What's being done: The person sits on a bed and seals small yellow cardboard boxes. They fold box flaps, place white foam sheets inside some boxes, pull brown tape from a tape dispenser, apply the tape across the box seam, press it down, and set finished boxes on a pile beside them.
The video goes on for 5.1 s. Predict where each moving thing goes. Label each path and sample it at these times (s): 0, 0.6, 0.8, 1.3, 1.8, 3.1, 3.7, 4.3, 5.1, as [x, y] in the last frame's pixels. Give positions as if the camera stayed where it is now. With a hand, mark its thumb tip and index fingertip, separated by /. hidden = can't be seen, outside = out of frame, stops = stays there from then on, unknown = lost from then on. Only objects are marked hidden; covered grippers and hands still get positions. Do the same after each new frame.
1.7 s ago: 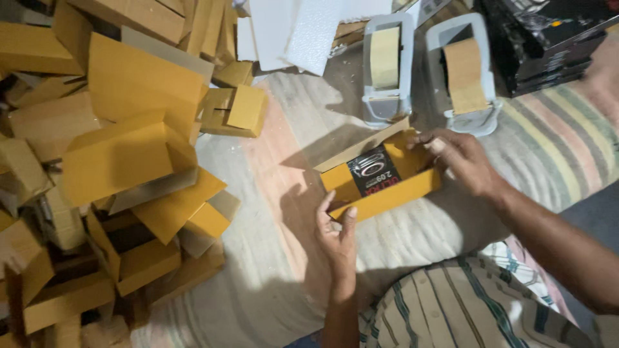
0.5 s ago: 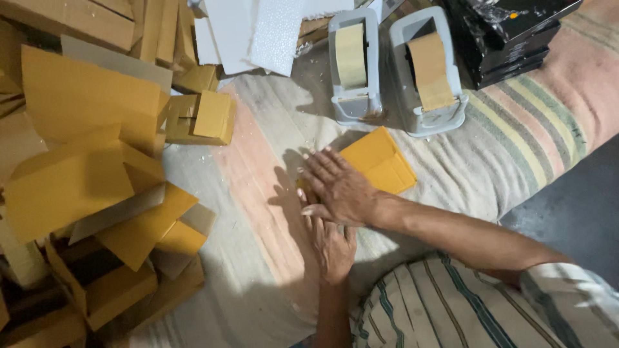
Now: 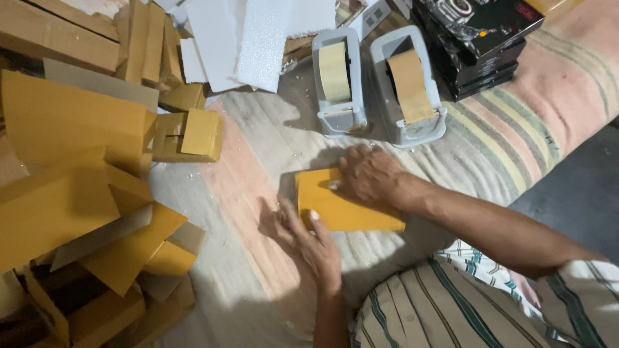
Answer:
small yellow cardboard box: [346, 200] [344, 206] [345, 205] [346, 207] [349, 202] [419, 208] [421, 203] [441, 199] [444, 210]
brown packing tape: [411, 86] [411, 86] [411, 86] [411, 86] [411, 86] [411, 86] [403, 89] [417, 94] [416, 100]
left hand: [314, 211]/[285, 201] [331, 180]/[289, 174] [332, 182]/[292, 174] [330, 181]/[283, 184] [337, 176]/[326, 169] [411, 177]/[399, 162] [413, 169]/[401, 158] [432, 160]/[414, 148] [434, 168]/[414, 157]
right hand: [333, 189]/[347, 165] [355, 221]/[355, 166] [356, 216]/[351, 171] [347, 210]/[340, 170] [361, 196]/[355, 158] [428, 182]/[439, 161] [408, 119]/[413, 123] [447, 125]/[448, 128] [442, 148]/[459, 138]

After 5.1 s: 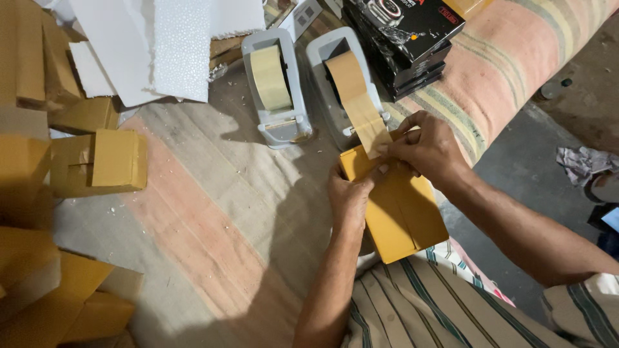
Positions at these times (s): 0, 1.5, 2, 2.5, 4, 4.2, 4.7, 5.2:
small yellow cardboard box: [395, 205] [387, 198] [385, 196] [380, 190] [400, 237] [401, 243] [402, 236] [383, 180]
brown packing tape: [358, 104] [352, 102] [352, 100] [355, 99] [371, 115] [370, 118] [375, 116] [389, 96]
left hand: [381, 166]/[360, 156] [365, 152]/[354, 148] [362, 155]/[349, 151] [363, 156]/[350, 146] [364, 198]/[350, 185] [365, 203]/[351, 193] [366, 201]/[351, 194] [373, 196]/[350, 185]
right hand: [386, 147]/[399, 135] [373, 164]/[396, 136] [367, 151]/[383, 141] [369, 151]/[383, 132] [385, 199]/[389, 168] [386, 204]/[391, 177] [388, 200]/[395, 176] [381, 188]/[405, 155]

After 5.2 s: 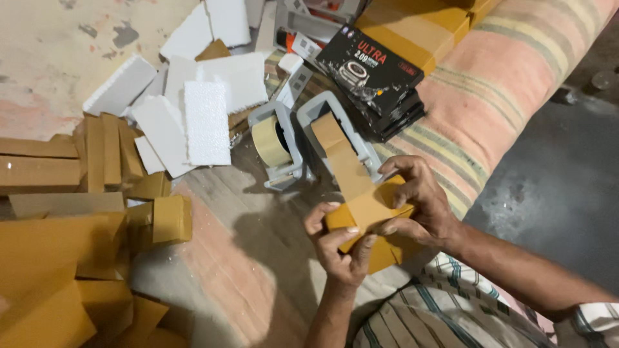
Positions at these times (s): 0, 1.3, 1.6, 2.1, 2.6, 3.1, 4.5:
small yellow cardboard box: [375, 220] [374, 224] [377, 232] [379, 226] [405, 251] [405, 246] [427, 256]
brown packing tape: [343, 159] [345, 164] [346, 166] [349, 167] [364, 185] [367, 187] [385, 201]
left hand: [369, 236]/[345, 227] [355, 235]/[321, 217] [361, 229]/[340, 218] [387, 252]/[378, 233] [390, 252]/[369, 229] [365, 227]/[367, 213] [356, 214]/[363, 203]
right hand: [375, 228]/[392, 196] [392, 202]/[398, 171] [387, 219]/[398, 183] [405, 247]/[392, 211] [433, 249]/[400, 220] [394, 204]/[400, 183] [413, 190]/[406, 180]

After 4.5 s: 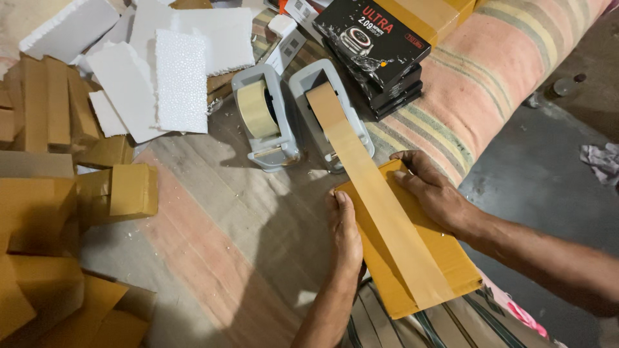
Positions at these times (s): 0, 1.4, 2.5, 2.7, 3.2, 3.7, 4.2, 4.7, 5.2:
small yellow cardboard box: [406, 239] [408, 239] [406, 240] [406, 239] [388, 223] [379, 218] [385, 219] [388, 219] [390, 225]
brown packing tape: [369, 184] [369, 184] [367, 183] [366, 182] [353, 159] [346, 148] [350, 152] stops
left hand: [340, 195]/[345, 185] [339, 202]/[348, 185] [337, 204]/[346, 185] [337, 203]/[345, 185] [377, 204]/[344, 174] [373, 205]/[343, 184] [363, 207]/[342, 183] [364, 210]/[343, 184] [369, 213]/[344, 187]
right hand: [399, 174]/[392, 164] [399, 174]/[389, 166] [399, 174]/[389, 165] [399, 174]/[389, 163] [395, 175]/[390, 149] [370, 280]/[380, 212] [376, 293]/[382, 219] [378, 295]/[379, 225] [382, 213]/[384, 158]

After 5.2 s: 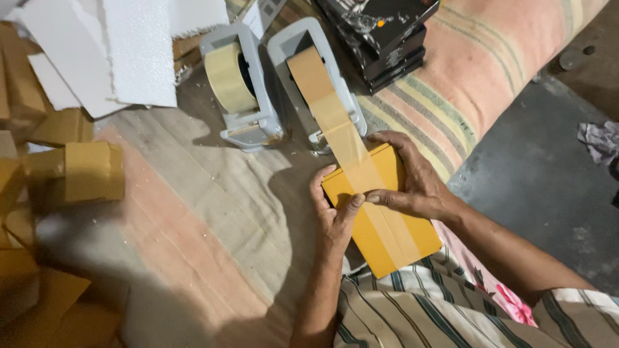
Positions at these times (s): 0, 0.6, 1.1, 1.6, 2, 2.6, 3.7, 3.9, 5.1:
small yellow cardboard box: [381, 211] [382, 213] [380, 215] [356, 177] [344, 175] [341, 175] [355, 196] [366, 209] [395, 226]
brown packing tape: [339, 133] [338, 134] [335, 131] [326, 113] [325, 115] [323, 114] [327, 127] [334, 141] [363, 165]
left hand: [359, 197]/[332, 169] [363, 203]/[338, 182] [350, 196]/[334, 181] [343, 188]/[317, 171] [344, 202]/[314, 185] [304, 187]/[283, 166] [323, 209]/[310, 185] [302, 224]/[320, 198] [336, 190]/[333, 180]
right hand: [372, 198]/[376, 138] [369, 208]/[377, 160] [363, 190]/[371, 155] [351, 179]/[376, 137] [355, 171]/[382, 151] [382, 155]/[390, 133] [407, 166]/[404, 145] [427, 173]/[399, 168] [388, 168]/[390, 156]

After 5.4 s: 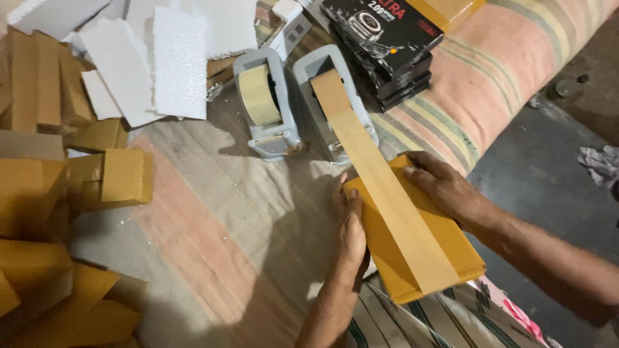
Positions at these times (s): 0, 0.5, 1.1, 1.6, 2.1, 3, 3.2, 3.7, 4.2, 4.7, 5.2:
small yellow cardboard box: [413, 230] [421, 228] [429, 225] [427, 226] [423, 226] [378, 215] stops
brown packing tape: [377, 176] [383, 178] [388, 175] [388, 177] [383, 175] [349, 141] [349, 139] [353, 144] [353, 146] [350, 138] [350, 138]
left hand: [350, 193]/[350, 178] [346, 188]/[349, 176] [349, 185]/[353, 167] [349, 187]/[352, 168] [356, 186]/[350, 168] [364, 191]/[343, 173] [354, 191]/[343, 175] [347, 191]/[345, 175] stops
right hand: [410, 169]/[406, 160] [419, 162]/[413, 151] [422, 158]/[417, 144] [420, 158]/[411, 144] [418, 159]/[408, 144] [370, 262]/[383, 202] [357, 267]/[373, 198] [368, 291]/[378, 221] [371, 295]/[376, 224] [362, 268]/[380, 196] [364, 275]/[375, 201]

